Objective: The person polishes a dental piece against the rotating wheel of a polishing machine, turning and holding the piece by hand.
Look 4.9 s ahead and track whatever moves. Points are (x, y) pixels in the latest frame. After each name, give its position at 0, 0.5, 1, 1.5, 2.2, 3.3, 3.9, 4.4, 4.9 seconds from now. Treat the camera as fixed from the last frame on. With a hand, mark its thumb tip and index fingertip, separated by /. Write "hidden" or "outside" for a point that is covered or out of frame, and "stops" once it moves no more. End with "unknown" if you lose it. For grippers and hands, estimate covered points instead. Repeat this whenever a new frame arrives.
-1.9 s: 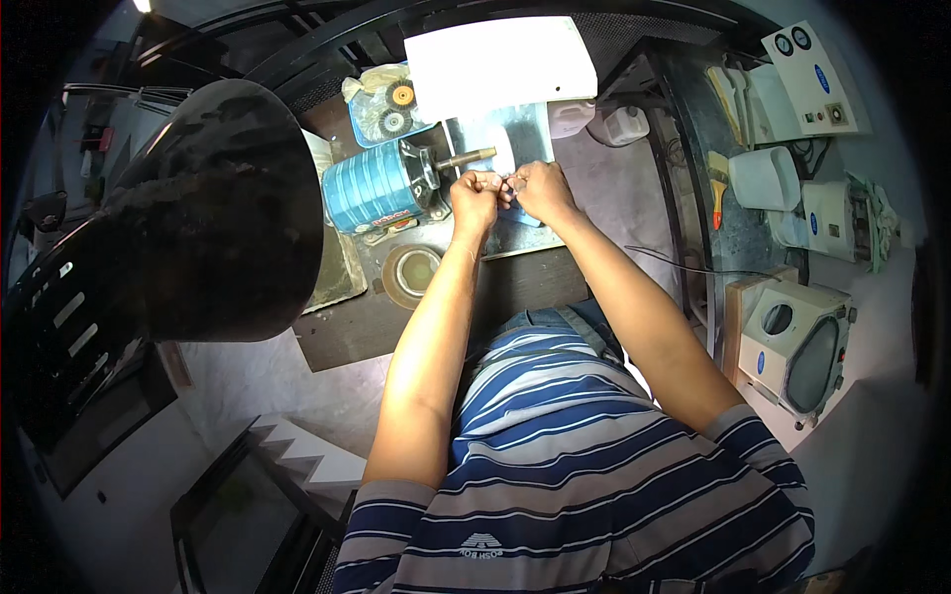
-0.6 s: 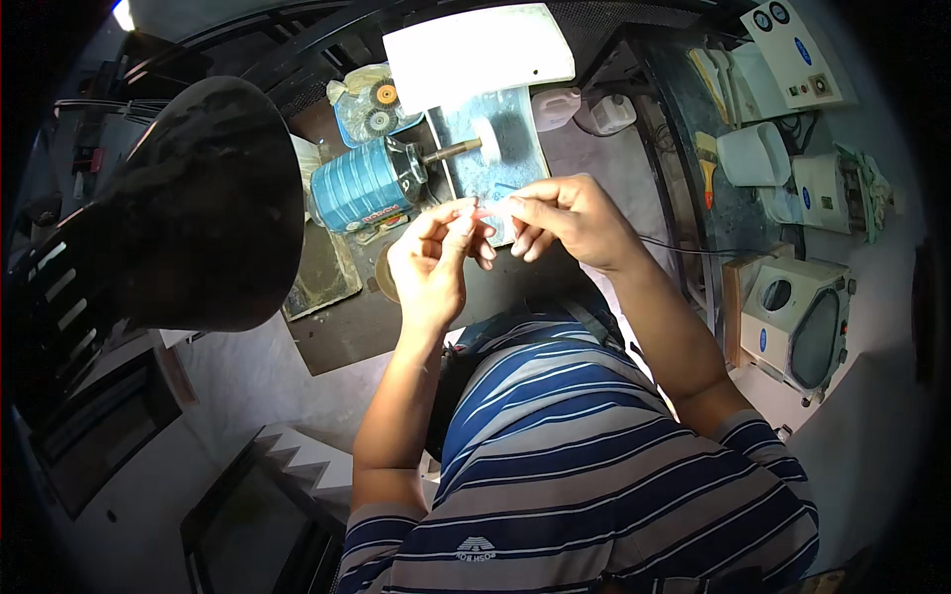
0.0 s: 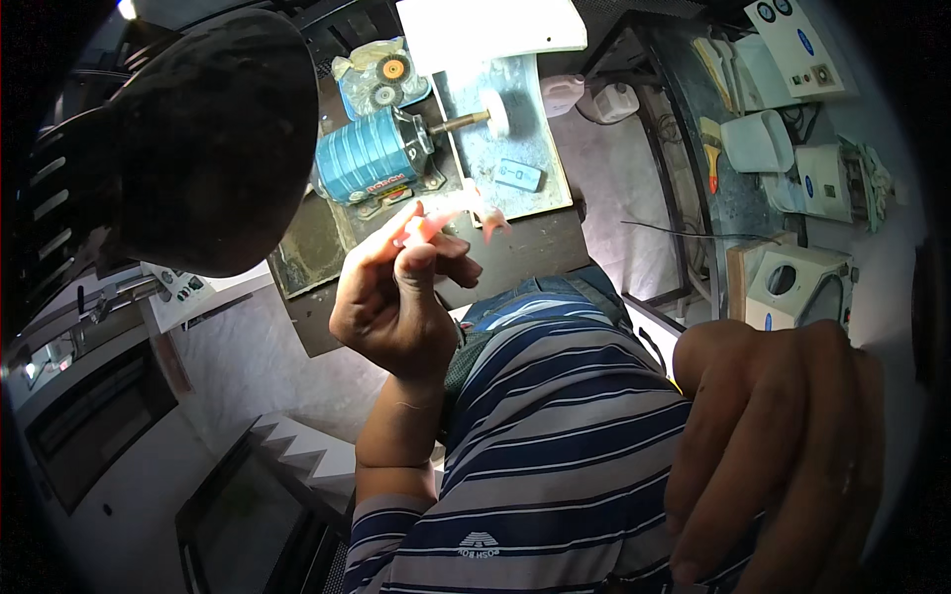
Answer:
pink partial denture: (459, 211) (490, 292) (523, 272) (458, 216) (449, 182) (489, 151) stops
left hand: (418, 243)/(417, 209) (454, 257)/(496, 262) (488, 219)/(528, 241) (448, 239)/(434, 215) (438, 189)/(437, 177) (481, 142)/(482, 140) stops
right hand: outside (556, 301)/(529, 234) (527, 234)/(524, 230) (495, 191)/(490, 182) (481, 168)/(472, 162) (505, 144)/(504, 141) stops

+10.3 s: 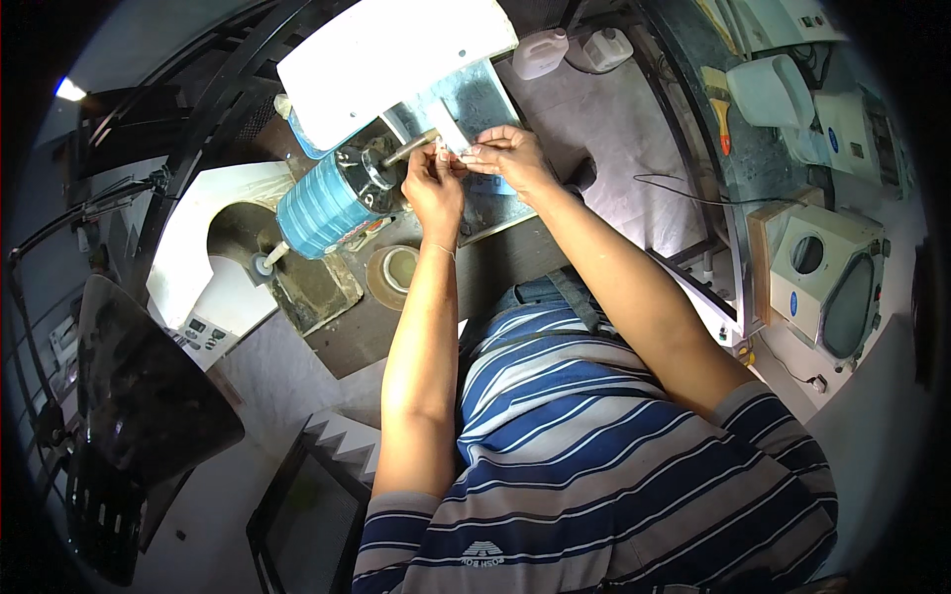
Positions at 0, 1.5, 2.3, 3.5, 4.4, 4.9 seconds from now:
pink partial denture: (456, 156) (454, 156) (411, 231) (471, 156) (473, 155) (479, 148)
left hand: (444, 151)/(446, 151) (442, 152)/(445, 152) (388, 247)/(380, 234) (454, 150)/(455, 150) (453, 156)/(458, 155) (464, 149)/(463, 147)
right hand: (475, 147)/(477, 141) (473, 150)/(478, 144) (449, 207)/(449, 199) (486, 148)/(485, 139) (483, 141)/(483, 135) (483, 130)/(478, 125)

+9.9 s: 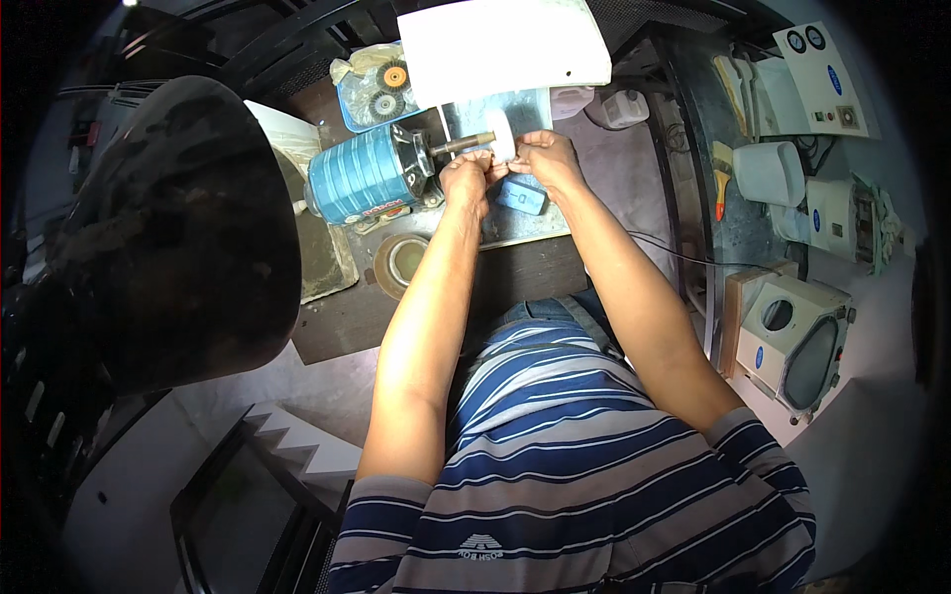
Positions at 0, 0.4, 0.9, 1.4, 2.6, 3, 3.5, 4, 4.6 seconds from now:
pink partial denture: (501, 162) (504, 164) (500, 161) (506, 177) (425, 247) (418, 253) (421, 267) (447, 264) (506, 213)
left hand: (485, 151)/(491, 151) (488, 153)/(493, 152) (486, 146)/(490, 146) (493, 167)/(493, 165) (414, 265)/(391, 242) (411, 272)/(398, 248) (411, 285)/(406, 257) (422, 275)/(430, 267) (487, 225)/(488, 219)
right hand: (516, 145)/(516, 142) (517, 143)/(517, 139) (519, 148)/(520, 147) (527, 165)/(527, 158) (465, 238)/(453, 222) (471, 254)/(464, 237) (476, 266)/(466, 255) (489, 265)/(479, 253) (509, 232)/(506, 216)

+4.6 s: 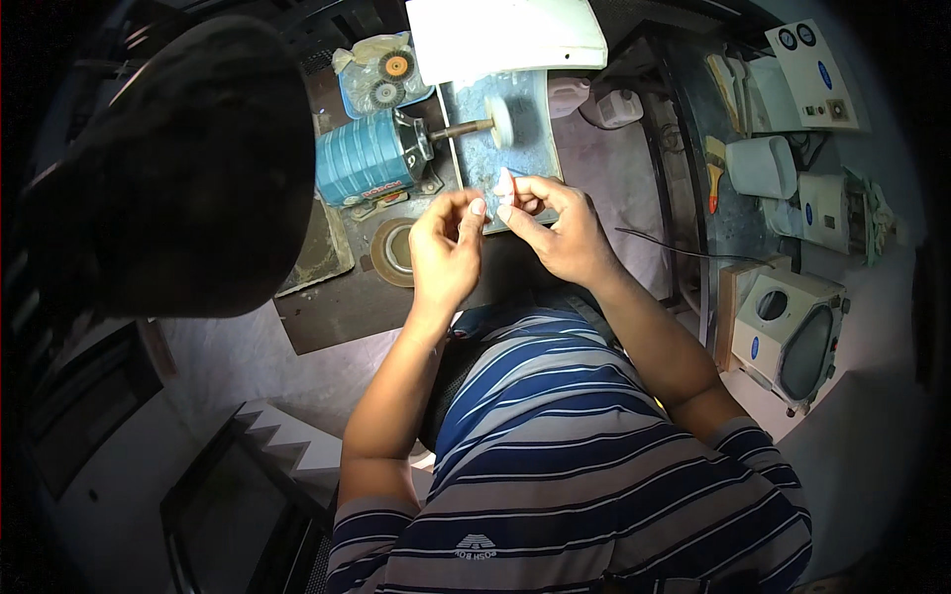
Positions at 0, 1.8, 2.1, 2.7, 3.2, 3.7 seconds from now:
pink partial denture: (504, 192) (473, 196) (384, 324) (384, 404) (258, 412) (210, 427)
left hand: (485, 205)/(486, 200) (452, 189)/(453, 191) (369, 327)/(373, 325) (373, 408)/(375, 403) (253, 421)/(254, 418) (207, 431)/(210, 430)
right hand: (508, 211)/(504, 196) (503, 184)/(492, 183) (443, 196)/(405, 197) (504, 237)/(471, 199) unknown

